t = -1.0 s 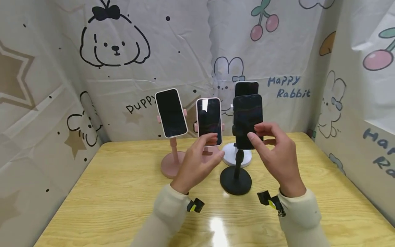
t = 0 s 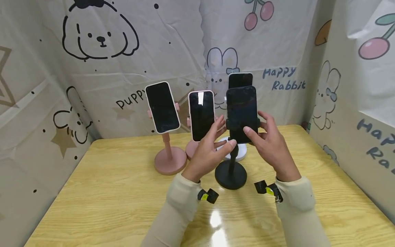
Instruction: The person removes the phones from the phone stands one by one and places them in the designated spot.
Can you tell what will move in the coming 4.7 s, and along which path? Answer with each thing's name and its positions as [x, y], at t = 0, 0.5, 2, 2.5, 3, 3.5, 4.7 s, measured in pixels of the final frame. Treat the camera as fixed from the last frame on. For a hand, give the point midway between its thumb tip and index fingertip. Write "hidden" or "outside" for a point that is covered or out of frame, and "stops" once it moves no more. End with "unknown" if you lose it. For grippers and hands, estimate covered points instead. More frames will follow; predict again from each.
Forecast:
black smartphone: [242, 115] [241, 115] [218, 128] [201, 135] [194, 138] [194, 137] [198, 139]
black phone stand: [234, 155] [234, 157] [207, 166] [188, 173] [171, 177] [164, 176] [174, 176]
left hand: [224, 127] [225, 128] [201, 133] [184, 137] [178, 141] [180, 134] [190, 140]
right hand: [245, 119] [242, 120] [220, 136] [203, 143] [197, 145] [199, 125] [190, 129]

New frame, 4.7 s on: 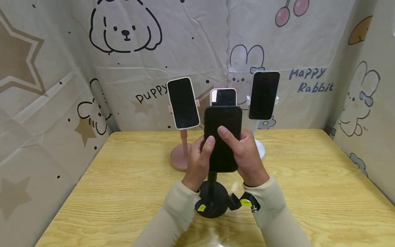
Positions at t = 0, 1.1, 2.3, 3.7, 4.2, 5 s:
black smartphone: [223, 139] [224, 138] [225, 139] [227, 138] [227, 143] [234, 150]
black phone stand: [212, 178] [214, 175] [215, 177] [216, 176] [216, 181] [220, 190]
left hand: [212, 139] [209, 142] [204, 145] [203, 142] [204, 142] [214, 142]
right hand: [214, 128] [216, 126] [217, 128] [219, 128] [219, 131] [225, 138]

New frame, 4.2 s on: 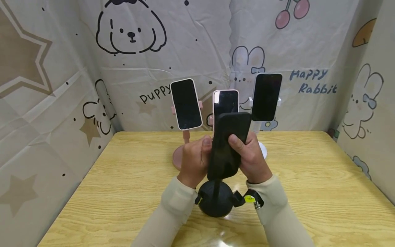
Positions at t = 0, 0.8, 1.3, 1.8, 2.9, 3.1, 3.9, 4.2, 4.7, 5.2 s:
black smartphone: [228, 145] [245, 152] [248, 158] [260, 147] [295, 158] [291, 165] [291, 186] [293, 185] [296, 189] [294, 188]
black phone stand: [217, 183] [222, 192] [221, 191] [221, 178] [224, 175] [224, 175] [224, 175] [225, 174] [224, 177] [224, 177]
left hand: [206, 144] [216, 144] [213, 144] [216, 141] [223, 143] [222, 144] [218, 142] [218, 141] [216, 143] [216, 144]
right hand: [221, 134] [226, 141] [227, 149] [237, 135] [266, 143] [267, 151] [274, 170] [277, 170] [282, 172] [284, 175]

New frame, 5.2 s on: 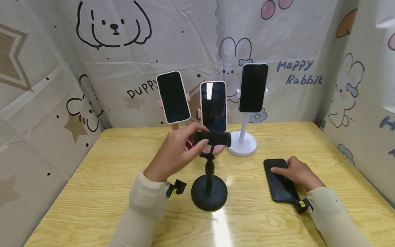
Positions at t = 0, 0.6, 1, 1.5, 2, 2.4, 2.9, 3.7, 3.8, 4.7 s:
black phone stand: [210, 169] [203, 169] [182, 167] [151, 156] [139, 146] [137, 137] [134, 132] [130, 131] stops
left hand: [203, 137] [193, 140] [167, 139] [135, 127] [120, 115] [119, 108] [118, 102] [143, 109] [152, 106] [165, 108]
right hand: [272, 166] [273, 170] [274, 167] [273, 167] [273, 166] [273, 167] [273, 167] [243, 129] [224, 125] [191, 128]

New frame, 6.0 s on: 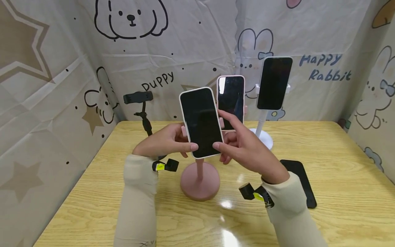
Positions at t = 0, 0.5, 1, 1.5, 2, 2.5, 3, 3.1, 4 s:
smartphone in white case: [201, 123] [216, 134] stops
pink phone stand: [200, 162] [209, 176] stops
left hand: [196, 141] [203, 156] [207, 153] [208, 154] [208, 155] [205, 157] [203, 147] [197, 140] [200, 144]
right hand: [210, 128] [220, 145] [220, 145] [220, 142] [220, 143] [217, 142] [207, 126] stops

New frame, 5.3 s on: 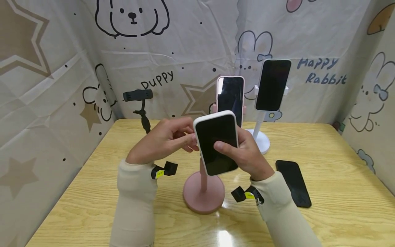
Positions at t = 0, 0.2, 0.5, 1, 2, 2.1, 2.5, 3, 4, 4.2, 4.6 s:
smartphone in white case: [217, 143] [217, 143] [217, 143] [236, 139] [253, 150] [254, 153] [262, 165] [270, 171] [268, 176] stops
pink phone stand: [203, 169] [204, 169] [204, 169] [205, 167] [205, 167] [205, 166] [205, 166] [207, 166] [206, 166] [205, 165] [193, 159]
left hand: [193, 138] [199, 135] [201, 131] [207, 141] [208, 140] [208, 140] [208, 140] [209, 140] [209, 140] [206, 140] [194, 133]
right hand: [209, 136] [210, 136] [211, 135] [227, 129] [243, 132] [243, 134] [249, 146] [260, 151] [254, 158] stops

